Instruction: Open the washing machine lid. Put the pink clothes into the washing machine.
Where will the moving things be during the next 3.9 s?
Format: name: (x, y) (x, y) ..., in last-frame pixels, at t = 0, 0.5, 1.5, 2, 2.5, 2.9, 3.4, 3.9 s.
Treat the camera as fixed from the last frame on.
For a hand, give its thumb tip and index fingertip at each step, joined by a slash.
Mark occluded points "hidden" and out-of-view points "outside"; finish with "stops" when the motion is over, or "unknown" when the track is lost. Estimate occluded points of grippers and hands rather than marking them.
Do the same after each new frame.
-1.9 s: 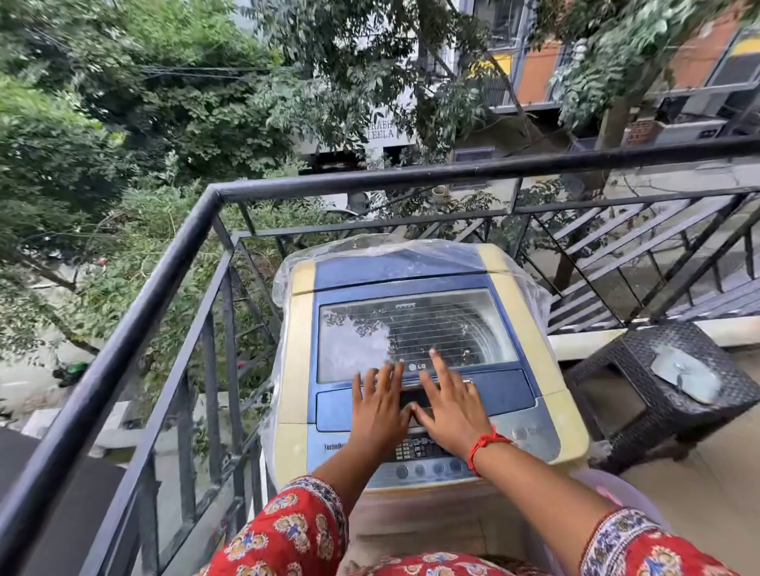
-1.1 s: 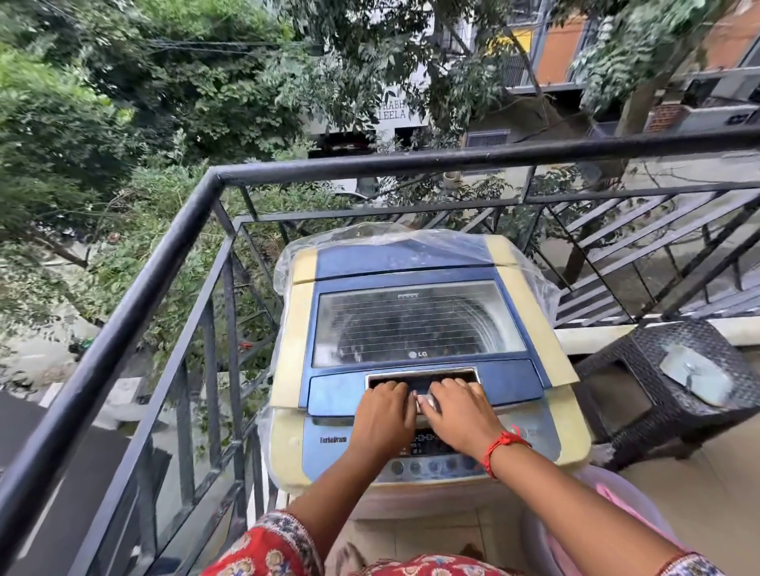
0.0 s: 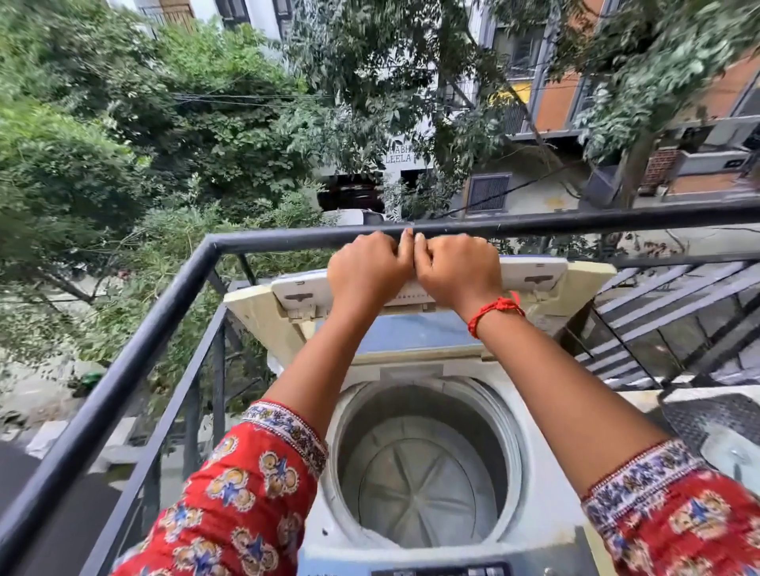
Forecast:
washing machine lid: (418, 306) (417, 290) (403, 279) stops
left hand: (410, 227)/(388, 263) (406, 186)/(381, 216) (444, 221)/(446, 214) (648, 377)/(664, 344) outside outside outside outside
right hand: (420, 234)/(434, 257) (411, 188)/(424, 214) (450, 248)/(462, 201) (641, 402)/(689, 345) outside outside outside outside

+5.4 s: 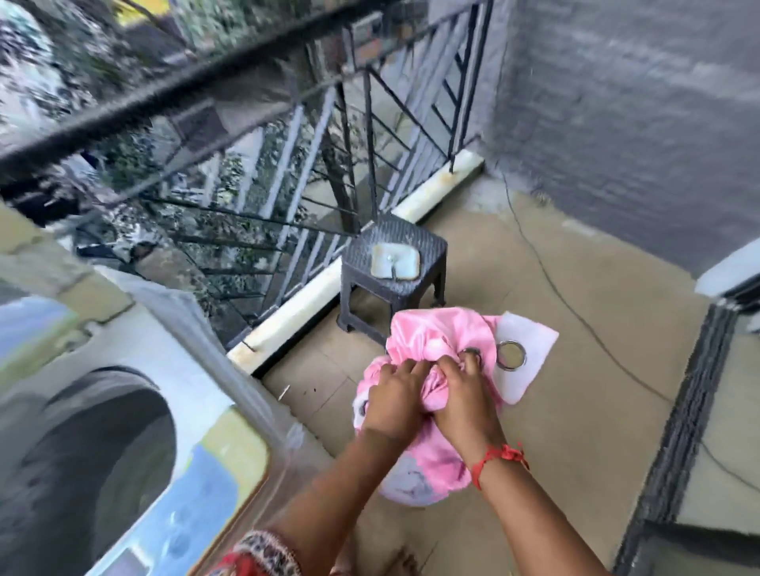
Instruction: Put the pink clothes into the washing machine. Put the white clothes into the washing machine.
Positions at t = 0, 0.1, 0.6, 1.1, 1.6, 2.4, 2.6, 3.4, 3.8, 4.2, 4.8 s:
pink clothes: (439, 380) (431, 363) (142, 273) outside (69, 488) (147, 477) stops
white clothes: (406, 481) (406, 481) (406, 481) (406, 481) (406, 481) (406, 481) (406, 481) (406, 481) (406, 481) (406, 481) (411, 434)
left hand: (424, 399)/(431, 364) (412, 387)/(420, 346) (38, 360)/(14, 296) outside outside (97, 477)/(80, 419) (214, 467)/(205, 403) (410, 458)/(414, 396) (408, 453)/(412, 399) (402, 465)/(408, 417) (405, 456)/(406, 426)
right hand: (438, 397)/(434, 369) (432, 388)/(422, 348) (79, 330)/outside outside outside (109, 478)/(94, 414) (215, 472)/(223, 402) (442, 456)/(451, 392) (421, 454)/(428, 402) (401, 468)/(413, 422) (404, 457)/(406, 431)

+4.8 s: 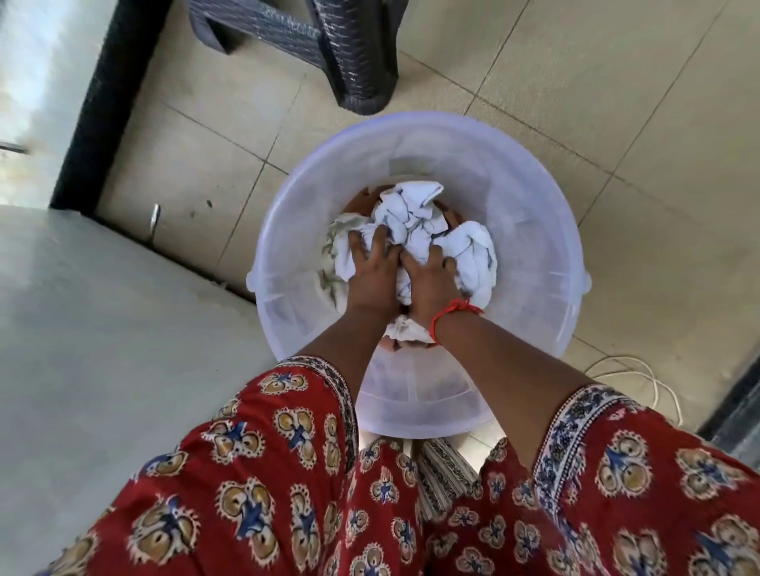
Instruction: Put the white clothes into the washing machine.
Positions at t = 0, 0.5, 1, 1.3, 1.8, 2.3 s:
white clothes: (410, 255) (421, 273) hidden hidden hidden hidden
left hand: (405, 301)/(397, 244) (433, 355)/(410, 290) unknown
right hand: (403, 301)/(399, 252) (423, 338)/(410, 275) unknown

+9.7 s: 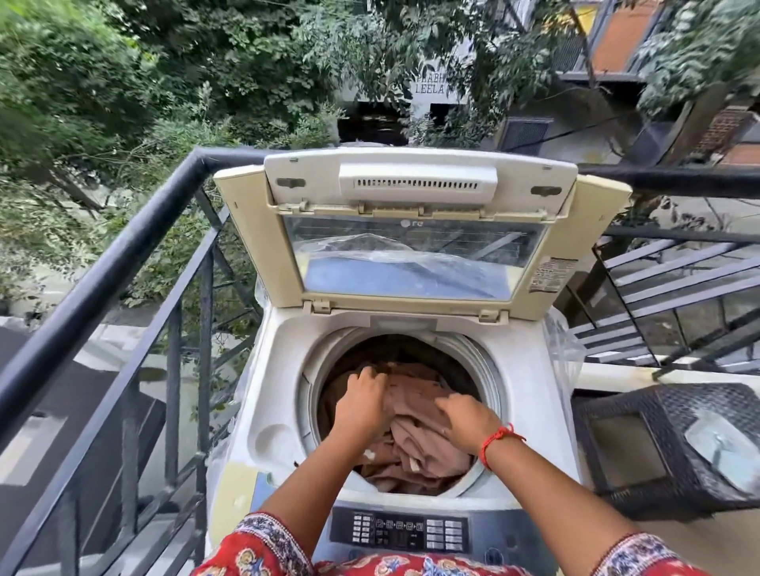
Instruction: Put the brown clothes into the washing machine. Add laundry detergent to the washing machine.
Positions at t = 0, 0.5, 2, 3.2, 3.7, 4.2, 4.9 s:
brown clothes: (410, 428) (412, 444) stops
square dish of detergent powder: (722, 453) (722, 453) (722, 453) (722, 453) (728, 446) (716, 401) (506, 352)
metal spoon: (717, 453) (717, 453) (717, 453) (717, 453) (717, 453) (701, 402) (501, 360)
left hand: (388, 400)/(381, 390) (392, 333)/(398, 336) (437, 362)/(446, 368) (695, 424)/(685, 429) (699, 431)/(689, 430) (681, 390)/(670, 398) (481, 358)/(483, 366)
right hand: (440, 424)/(437, 413) (415, 341)/(415, 336) (483, 364)/(473, 360) (748, 490)/(749, 490) (744, 484)/(756, 487) (752, 443)/outside (550, 373)/(572, 362)

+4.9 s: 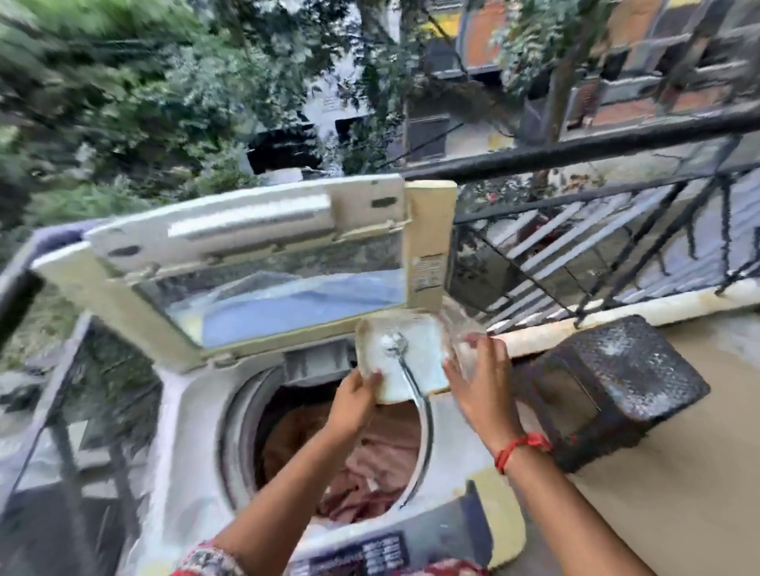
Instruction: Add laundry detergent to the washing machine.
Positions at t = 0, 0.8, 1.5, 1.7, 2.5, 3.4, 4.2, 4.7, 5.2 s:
square dish of detergent powder: (405, 355) (286, 415) (277, 417) (284, 422) (267, 434) (288, 436) (435, 378) (618, 370) (645, 387)
metal spoon: (404, 363) (317, 380) (325, 432) (320, 443) (327, 363) (326, 355) (443, 383) (623, 385) (645, 399)
left hand: (382, 368)/(387, 375) (258, 440)/(272, 437) (248, 436)/(264, 435) (252, 437)/(270, 440) (241, 456)/(258, 454) (257, 454)/(275, 455) (406, 387)/(420, 393) (588, 354)/(590, 370) (616, 373)/(604, 354)
right hand: (444, 364)/(460, 348) (334, 393)/(320, 383) (327, 441)/(331, 443) (333, 437)/(327, 437) (338, 371)/(334, 386) (347, 367)/(333, 356) (467, 399)/(458, 384) (659, 407)/(669, 397) (670, 416)/(676, 415)

